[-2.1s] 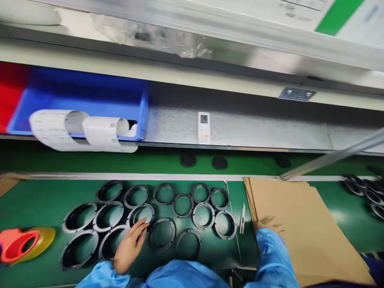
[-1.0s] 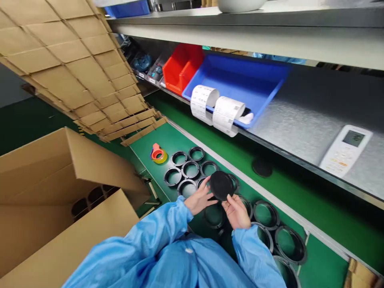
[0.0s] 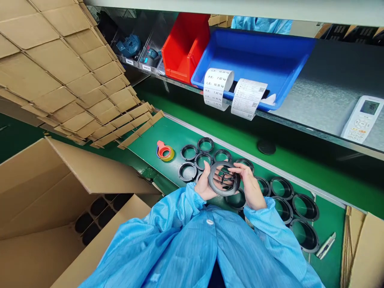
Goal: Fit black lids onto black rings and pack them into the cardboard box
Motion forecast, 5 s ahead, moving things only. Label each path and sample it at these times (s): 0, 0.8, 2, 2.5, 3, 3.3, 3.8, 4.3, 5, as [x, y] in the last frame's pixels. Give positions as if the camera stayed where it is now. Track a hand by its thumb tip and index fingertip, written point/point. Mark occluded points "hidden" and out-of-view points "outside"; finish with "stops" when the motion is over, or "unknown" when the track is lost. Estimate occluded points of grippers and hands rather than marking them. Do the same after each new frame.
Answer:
black round lid: [224, 178] [227, 182] [246, 163] stops
black round lid: [266, 147] [266, 147] [257, 144] [218, 173] [222, 184] [223, 183] [217, 191] [227, 191] [219, 197]
left hand: [205, 161]/[228, 162] [223, 167]/[234, 172] [210, 173]/[212, 173] [211, 161]/[218, 157] [209, 170]/[222, 164] [206, 170]/[224, 167] [207, 174]/[223, 179] [214, 173]/[230, 174] [216, 181]/[228, 190]
right hand: [245, 171]/[229, 171] [222, 192]/[229, 167] [260, 142]/[262, 145] [233, 171]/[228, 177] [235, 179]/[224, 177] [242, 179]/[228, 178] [222, 206]/[218, 189] [238, 189]/[228, 186] [218, 212]/[219, 190]

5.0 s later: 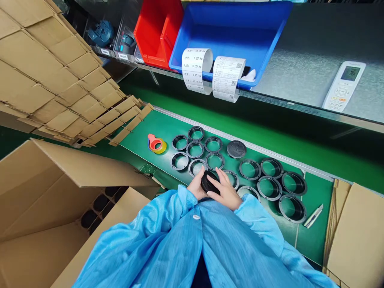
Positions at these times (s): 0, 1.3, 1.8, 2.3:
black round lid: [210, 182] [230, 180] [195, 186] [56, 249]
black plastic ring: [230, 181] [232, 182] [205, 184] [80, 240]
left hand: [205, 166]/[217, 174] [244, 187]/[245, 176] [203, 197]/[199, 178] [74, 244]/[41, 247]
right hand: [207, 194]/[208, 175] [233, 158]/[239, 145] unknown

